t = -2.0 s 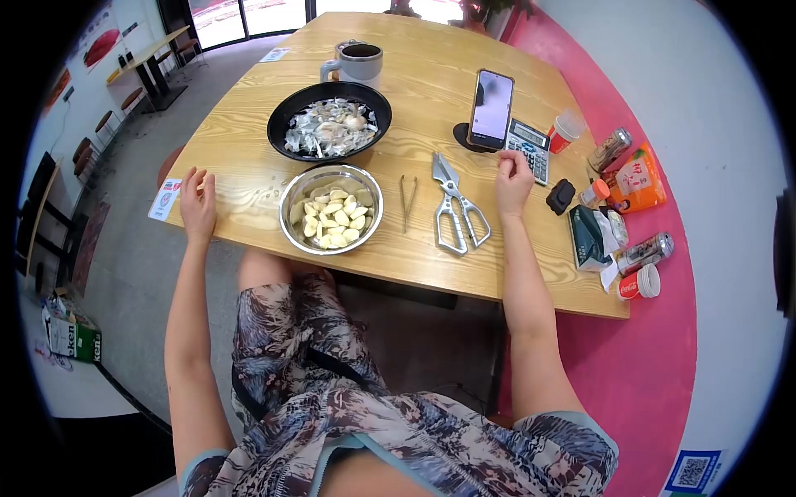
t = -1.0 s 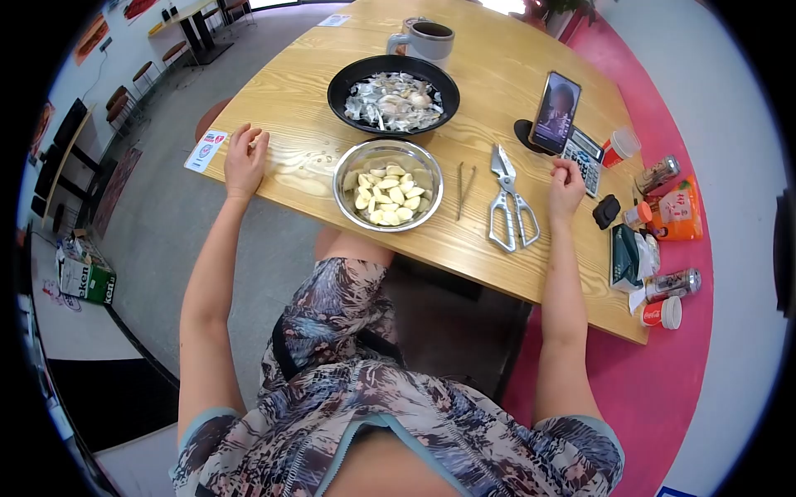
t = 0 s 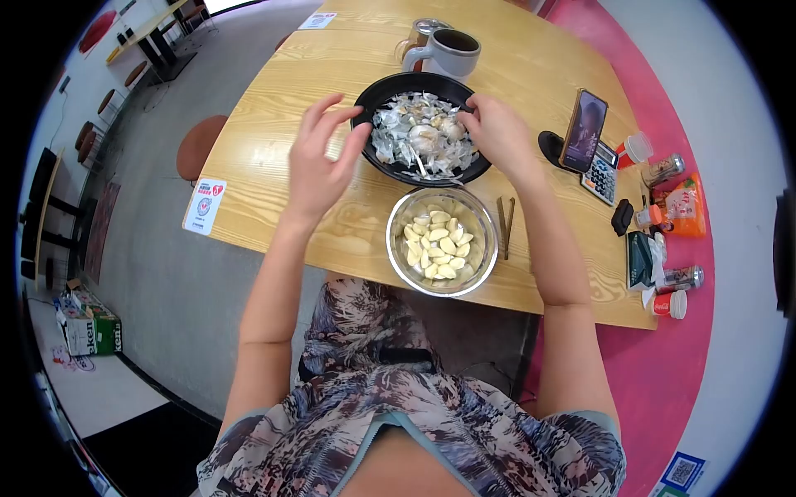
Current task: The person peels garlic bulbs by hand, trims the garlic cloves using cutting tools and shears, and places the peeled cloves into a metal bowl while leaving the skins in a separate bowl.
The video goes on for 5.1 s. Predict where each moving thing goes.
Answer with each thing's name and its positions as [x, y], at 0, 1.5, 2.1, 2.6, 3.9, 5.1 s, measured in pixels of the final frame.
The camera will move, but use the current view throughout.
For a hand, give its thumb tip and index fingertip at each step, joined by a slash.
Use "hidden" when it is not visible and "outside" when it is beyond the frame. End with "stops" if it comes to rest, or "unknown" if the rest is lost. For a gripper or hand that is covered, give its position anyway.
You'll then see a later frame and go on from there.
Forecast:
garlic bulb: [424, 137] [422, 106] [419, 106] [421, 112] [416, 124] [409, 104]
left hand: [360, 128]/[357, 111] [425, 104]/[425, 101] [415, 111]/[417, 97] [413, 114]/[422, 100] [414, 108]/[423, 102] [404, 97]/[413, 91]
right hand: [465, 115]/[471, 111] [424, 121]/[435, 97] [417, 108]/[418, 106] [418, 113]/[420, 111] [416, 105]/[410, 119] [417, 96]/[413, 104]

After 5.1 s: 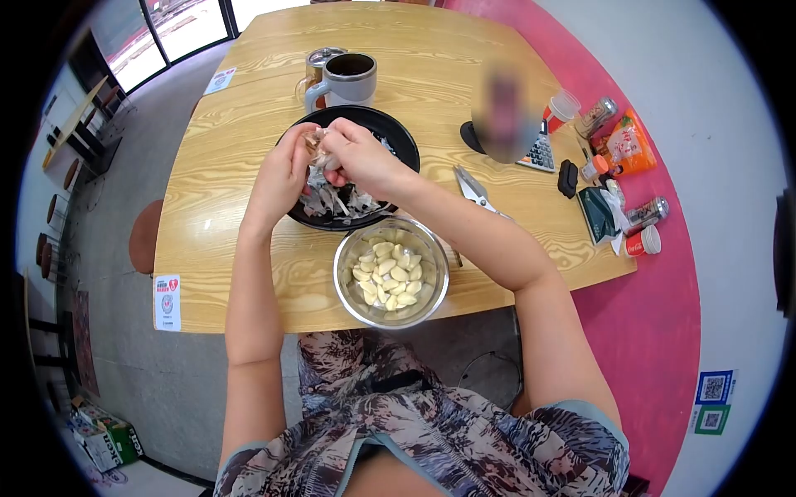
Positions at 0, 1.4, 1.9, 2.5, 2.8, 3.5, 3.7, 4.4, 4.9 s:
garlic bulb: [318, 145] [332, 157] [322, 153] [328, 153] [325, 155] [323, 154] [325, 148] [327, 147] [332, 150]
left hand: [308, 144]/[317, 134] [330, 166]/[329, 142] [332, 157]/[334, 134] [334, 164]/[331, 126] [336, 165]/[330, 132] [329, 166]/[327, 140] [330, 157]/[327, 139] [323, 151]/[331, 122] [323, 145]/[331, 129]
right hand: [320, 138]/[320, 148] [337, 163]/[336, 149] [329, 139]/[335, 147] [343, 133]/[337, 138] [346, 144]/[344, 142] [350, 125]/[348, 135] [324, 148]/[331, 151] [322, 144]/[327, 144] [332, 150]/[326, 147]

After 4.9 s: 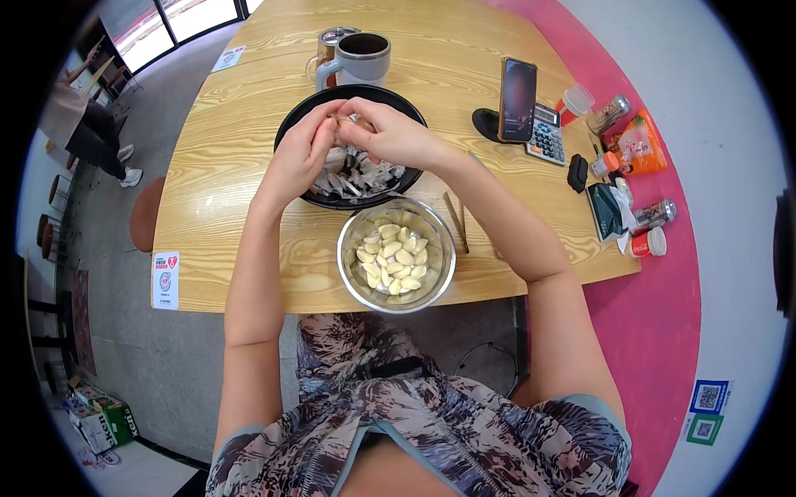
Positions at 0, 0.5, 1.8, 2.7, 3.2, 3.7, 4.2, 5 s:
garlic bulb: [342, 127] [331, 147] [342, 140] [336, 132] [347, 129] [346, 135] [340, 136] [353, 136]
left hand: [333, 121]/[342, 105] [340, 146]/[349, 134] [343, 159]/[339, 139] [338, 132]/[334, 114] [340, 143]/[349, 119] [329, 129]/[345, 117] [325, 126]/[335, 122] [330, 127]/[339, 126]
right hand: [342, 127]/[336, 123] [358, 154]/[337, 142] [352, 135]/[350, 120] [367, 131]/[361, 126] [353, 116]/[355, 123] [357, 119]/[351, 135] [352, 125]/[369, 110] [362, 151]/[370, 149]

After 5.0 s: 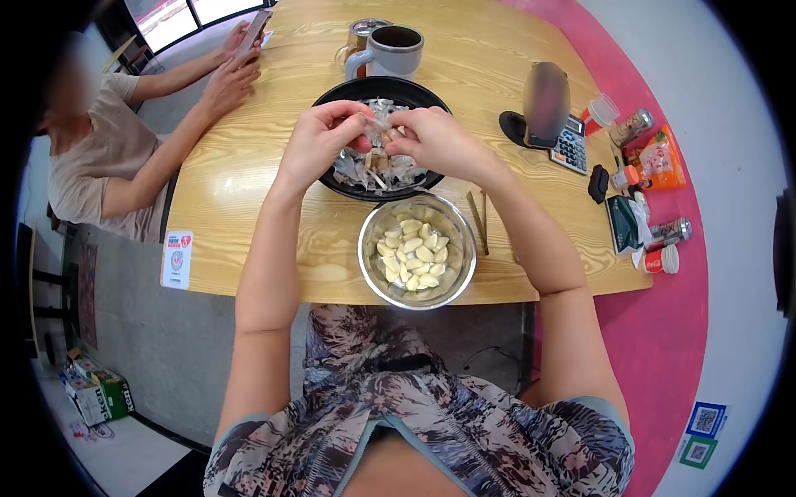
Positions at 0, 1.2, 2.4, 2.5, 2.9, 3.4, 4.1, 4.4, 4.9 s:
garlic bulb: [383, 128] [376, 125] [350, 103] [351, 105] [349, 111] [358, 110] [359, 106] [370, 103] [373, 107]
silver kitchen shears: [505, 187] [505, 187] [505, 187] [505, 187] [505, 187] [518, 206] [535, 203] [469, 158] [420, 140]
left hand: [360, 117]/[369, 117] [369, 133]/[377, 110] [334, 98]/[356, 91] [334, 99]/[356, 91] [360, 107]/[365, 96] [365, 109]/[373, 93] [366, 108]/[372, 94] [362, 103]/[379, 93] [371, 112]/[378, 100]
right hand: [391, 144]/[399, 143] [376, 130]/[381, 143] [394, 160]/[395, 159] [398, 140]/[395, 138] [412, 143]/[398, 132] [527, 245]/[540, 229] [537, 221]/[541, 217] [464, 203]/[502, 164] [417, 194]/[460, 143]

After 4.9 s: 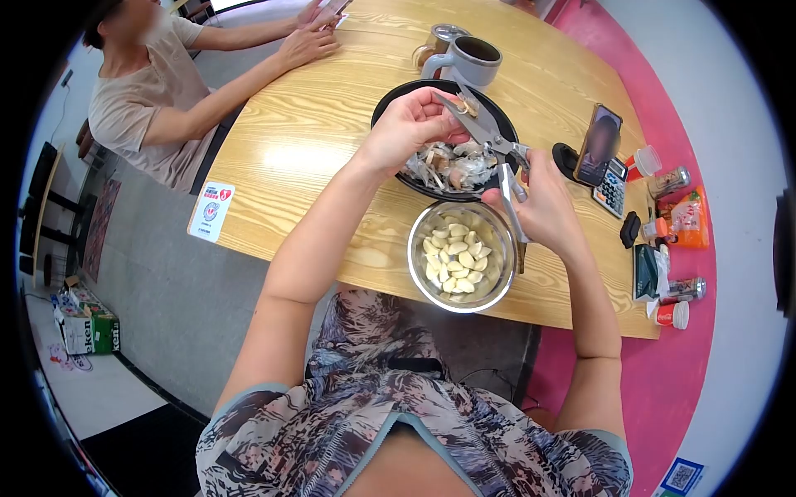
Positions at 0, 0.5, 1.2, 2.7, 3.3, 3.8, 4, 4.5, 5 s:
garlic bulb: [456, 109] [457, 108] [449, 107] [437, 120] [446, 127] [439, 121] [437, 124] [434, 114] [464, 125]
silver kitchen shears: [501, 150] [502, 153] [498, 152] [566, 256] [577, 250] stops
metal tweezers: [521, 253] [521, 253] [521, 253] [521, 253] [532, 238] [543, 198] [533, 157] [454, 104] [482, 130]
left hand: [455, 113]/[462, 104] [456, 109]/[467, 101] [455, 110]/[463, 111] [447, 130]/[449, 114] [449, 135]/[456, 116] [446, 127]/[453, 116] [443, 132]/[450, 121] [436, 123]/[448, 111] [424, 139]/[447, 116]
right hand: [481, 200]/[525, 163] [478, 200]/[522, 162] [495, 180]/[524, 181] [563, 276]/[581, 271] [525, 244]/[538, 229] [540, 202]/[532, 176] [530, 174]/[529, 142] [448, 125]/[457, 118] [468, 129]/[470, 125]

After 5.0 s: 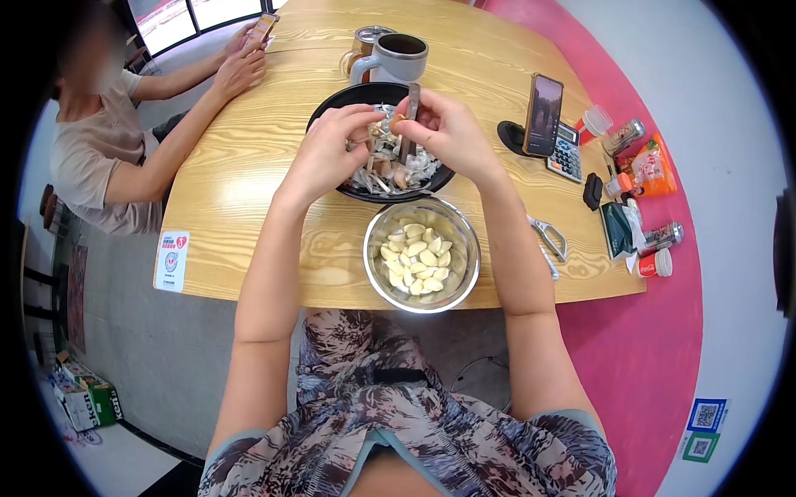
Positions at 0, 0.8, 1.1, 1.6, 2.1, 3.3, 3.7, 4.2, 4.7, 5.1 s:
garlic bulb: [396, 123] [381, 113] [376, 110] [383, 115] [379, 114] [380, 114] [375, 112] [364, 103] [369, 105] [379, 111]
metal tweezers: [409, 123] [408, 110] [430, 100] [424, 105] [419, 93] [435, 97] [423, 103] [419, 97] [432, 85] [417, 92]
left hand: [358, 145]/[378, 117] [382, 125]/[388, 101] [382, 118]/[386, 106] [387, 126]/[393, 116] [385, 122]/[392, 117] [381, 118]/[391, 115] [380, 118]/[388, 118] [365, 108]/[378, 107] [375, 111]/[381, 91] [374, 121]/[390, 94]
right hand: [400, 125]/[402, 121] [389, 113]/[390, 108] [413, 97]/[411, 92] [403, 117]/[404, 111] [413, 97]/[414, 83] [413, 101]/[414, 93] [409, 104]/[407, 100] [416, 100]/[417, 86] [427, 88]/[431, 76] [412, 94]/[416, 83]

